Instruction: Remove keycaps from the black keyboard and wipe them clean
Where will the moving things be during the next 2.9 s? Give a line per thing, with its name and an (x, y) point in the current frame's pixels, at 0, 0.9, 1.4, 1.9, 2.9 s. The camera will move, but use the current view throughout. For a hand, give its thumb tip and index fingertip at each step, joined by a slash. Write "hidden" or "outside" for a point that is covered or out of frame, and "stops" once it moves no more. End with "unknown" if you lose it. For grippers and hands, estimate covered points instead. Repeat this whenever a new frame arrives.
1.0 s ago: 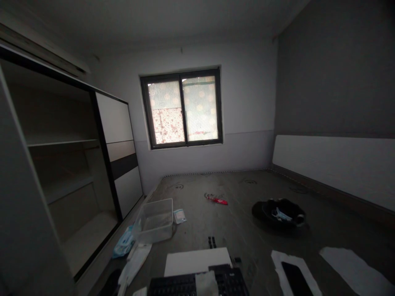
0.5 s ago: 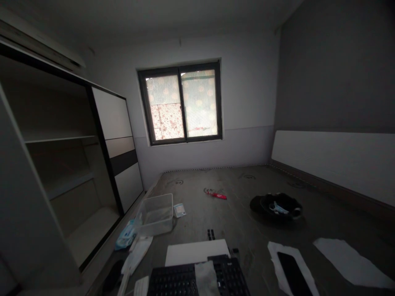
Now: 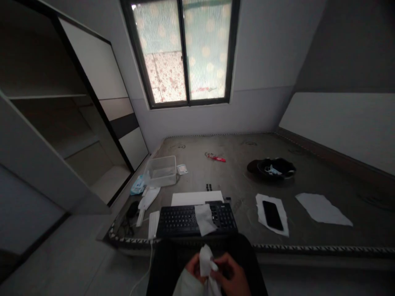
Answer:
white cleaning wipe: (207, 263) (203, 268) stops
small black keycap: hidden (220, 255) (226, 228) (221, 222) (221, 223)
left hand: (216, 265)/(207, 258) (206, 259)/(201, 255) (207, 263)/(200, 258) (206, 261)/(201, 263) (206, 265)/(201, 262)
right hand: (208, 274)/(212, 269) (223, 255)/(225, 253) (226, 226)/(226, 227) (223, 221)/(222, 222) (223, 221)/(223, 223)

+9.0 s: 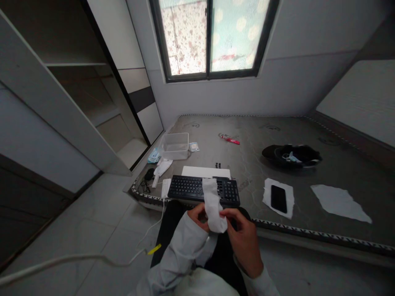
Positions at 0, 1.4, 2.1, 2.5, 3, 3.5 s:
white cleaning wipe: (214, 215) (217, 228) (218, 228) (222, 228) (219, 234) (222, 233)
left hand: (220, 218)/(217, 210) (218, 221)/(218, 214) (215, 224)/(219, 222) (222, 234)/(224, 228) (220, 228)/(220, 228) (220, 228)/(222, 227)
right hand: (223, 216)/(219, 213) (220, 221)/(218, 219) (220, 224)/(220, 223) (230, 228)/(225, 231) (223, 232)/(219, 225) (222, 224)/(221, 226)

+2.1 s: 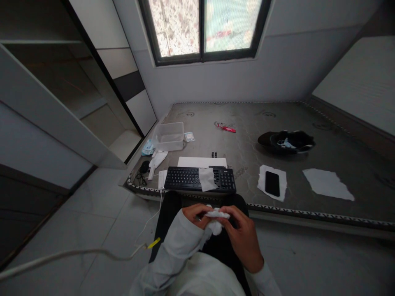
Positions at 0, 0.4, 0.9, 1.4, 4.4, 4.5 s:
white cleaning wipe: (215, 219) (219, 220) (216, 226) (218, 223) (209, 217) (207, 218)
left hand: (212, 215)/(216, 213) (219, 225)/(221, 219) (217, 220)/(217, 219) (217, 219)/(219, 217) (211, 216)/(208, 207) (213, 215)/(209, 207)
right hand: (217, 215)/(217, 214) (227, 220)/(223, 223) (220, 223)/(216, 217) (219, 215)/(218, 217) (220, 219)/(220, 217) (217, 223)/(216, 221)

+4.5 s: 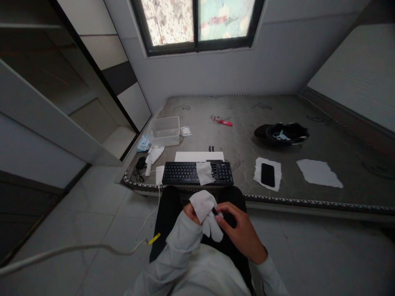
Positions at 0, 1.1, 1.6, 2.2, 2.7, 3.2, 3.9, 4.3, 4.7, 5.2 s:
white cleaning wipe: (206, 211) hidden hidden (202, 208) (210, 218) (207, 217) (197, 213) (196, 209) (202, 201) (203, 207)
wide black keycap: (215, 211) (231, 212) (230, 211) (225, 208) (217, 213) (216, 208) (227, 181) (222, 181) (216, 188) (217, 203)
right hand: (216, 216)/(215, 214) (223, 214)/(220, 209) (225, 214)/(221, 209) (223, 213)/(219, 215) (214, 218)/(213, 216) (214, 210)/(213, 205) (225, 179)/(227, 179) (222, 179)/(224, 179) (221, 189)/(220, 191) (223, 205)/(225, 199)

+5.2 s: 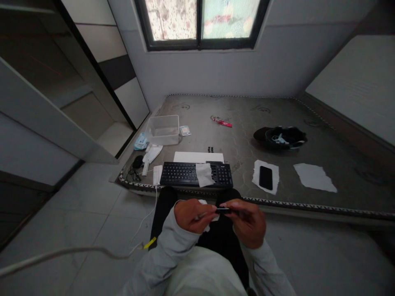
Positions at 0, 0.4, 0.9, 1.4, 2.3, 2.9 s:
white cleaning wipe: (207, 214) (207, 215) (204, 210) (204, 215) (207, 223) (205, 223)
wide black keycap: (222, 210) (222, 215) (223, 216) (234, 188) (223, 183) (223, 182)
left hand: (216, 214)/(214, 208) (213, 217)/(216, 216) (211, 222)/(219, 221) (206, 204)/(206, 205) (210, 214)/(210, 215) (209, 213)/(209, 215)
right hand: (228, 212)/(231, 207) (228, 217)/(228, 217) (232, 220)/(229, 219) (234, 189)/(235, 188) (223, 182)/(224, 182) (223, 182)/(224, 182)

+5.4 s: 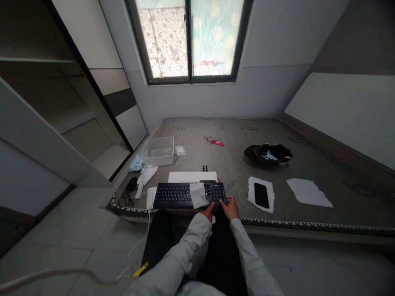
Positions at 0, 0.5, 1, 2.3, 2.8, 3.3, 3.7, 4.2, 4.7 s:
white cleaning wipe: (212, 220) (204, 247) (194, 251) hidden hidden hidden (189, 206) (197, 218) (208, 223)
small black keycap: (206, 166) (206, 166) (206, 166) (206, 166) (207, 166) (218, 170) (215, 209) (202, 214) hidden
left hand: (212, 213)/(213, 203) (203, 229)/(205, 222) (194, 235)/(195, 232) unknown
right hand: (221, 201)/(225, 199) (214, 201)/(216, 200) (201, 200)/(200, 202) (210, 166)/(210, 167) (207, 166)/(208, 166) (218, 170)/(219, 171) (214, 208)/(215, 211) (202, 215)/(203, 216) (207, 219)/(207, 219)

